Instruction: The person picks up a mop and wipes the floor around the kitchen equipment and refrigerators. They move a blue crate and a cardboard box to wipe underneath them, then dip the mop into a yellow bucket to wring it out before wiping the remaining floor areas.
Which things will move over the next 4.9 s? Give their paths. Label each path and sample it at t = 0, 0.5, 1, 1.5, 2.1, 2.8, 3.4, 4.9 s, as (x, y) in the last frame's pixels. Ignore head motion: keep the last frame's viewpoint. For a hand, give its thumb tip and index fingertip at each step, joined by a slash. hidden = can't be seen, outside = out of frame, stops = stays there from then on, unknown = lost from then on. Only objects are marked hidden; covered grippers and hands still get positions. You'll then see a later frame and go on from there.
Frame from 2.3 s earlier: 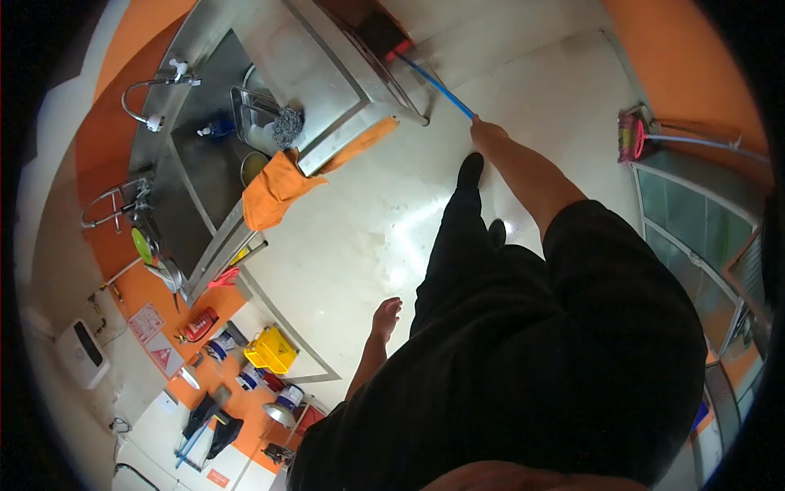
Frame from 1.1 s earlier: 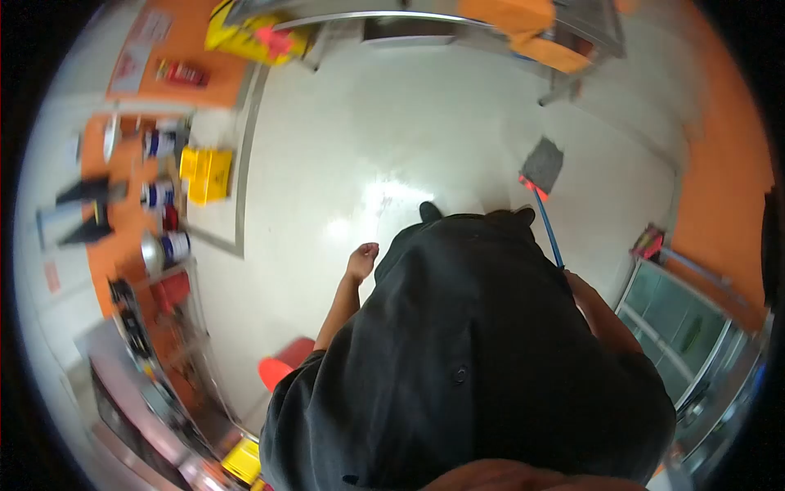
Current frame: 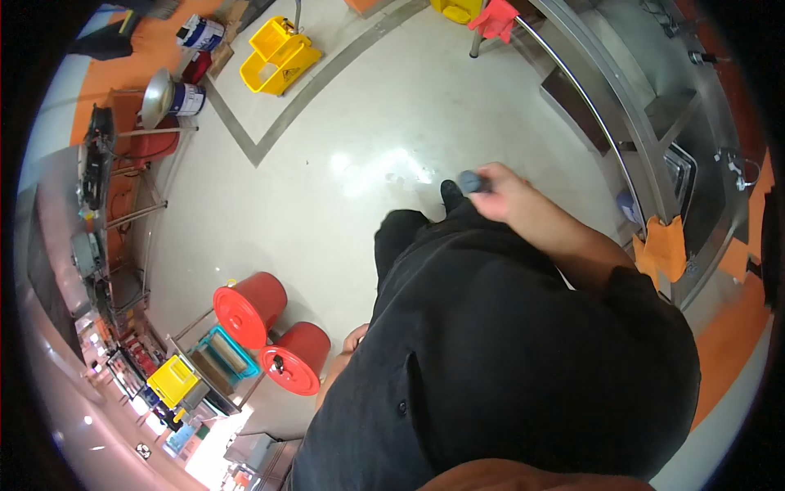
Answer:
blue-handled mop with orange and grey head: (472, 183) (324, 112) (308, 66) (360, 50) (292, 45) (180, 31) (145, 21) (128, 40)
left hand: (375, 329)/(366, 309) (317, 260)/(321, 254) (277, 197)/(281, 187) (263, 158)/(270, 148) (245, 197)/(251, 187) (199, 171)/(203, 164) (327, 209)/(330, 201) (293, 95)/(293, 91)
right hand: (475, 169)/(478, 172) (307, 104)/(316, 103) (305, 67)/(313, 69) (373, 41)/(368, 46) (297, 22)/(308, 24) unknown

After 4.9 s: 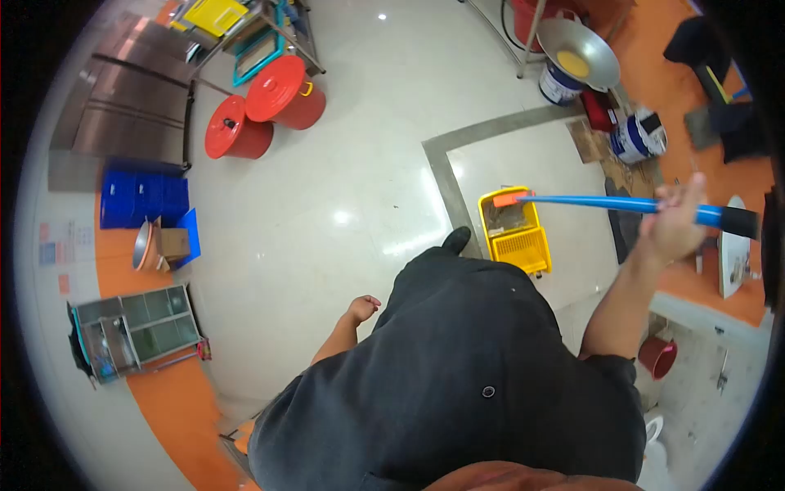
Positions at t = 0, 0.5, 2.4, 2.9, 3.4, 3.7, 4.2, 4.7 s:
blue-handled mop with orange and grey head: (595, 201) (562, 215) hidden (573, 274) (542, 201) (538, 169) (546, 164) (568, 182)
grey wringer lever of the yellow mop bucket: (522, 310) (522, 310) (522, 310) (522, 310) (522, 310) (522, 311) (503, 252) (507, 267)
right hand: (701, 177)/(683, 201) (621, 161)/(606, 190) unknown

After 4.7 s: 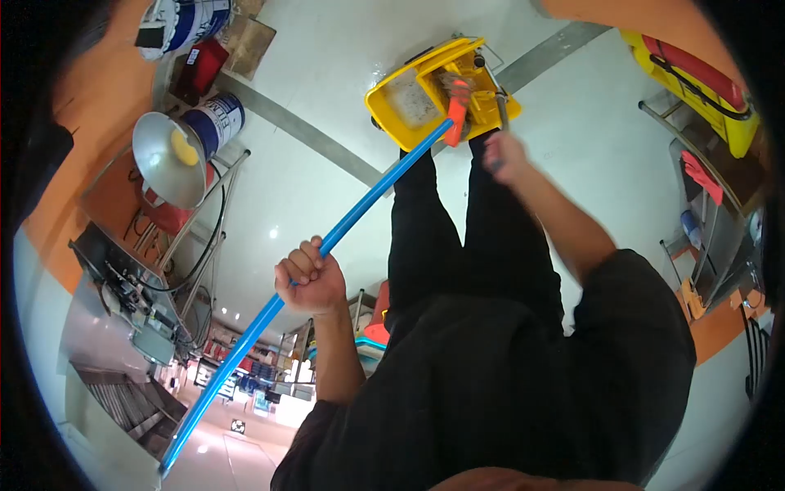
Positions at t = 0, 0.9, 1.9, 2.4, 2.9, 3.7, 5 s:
blue-handled mop with orange and grey head: (350, 218) (411, 173) outside (353, 477) (384, 422) (373, 356) (273, 392)
grey wringer lever of the yellow mop bucket: (504, 123) (466, 132) (560, 81) hidden hidden hidden hidden
left hand: (275, 270)/(303, 285) (409, 261)/(388, 259) outside (348, 488)/(357, 483) (388, 429)/(392, 427) (366, 354)/(370, 352) (273, 392)/(271, 392)
right hand: (492, 135)/(496, 139) (433, 153)/(438, 158) (610, 70)/(612, 74) (460, 136)/(467, 135) (317, 240)/(323, 236) (247, 265)/(246, 261) (235, 335)/(235, 333)

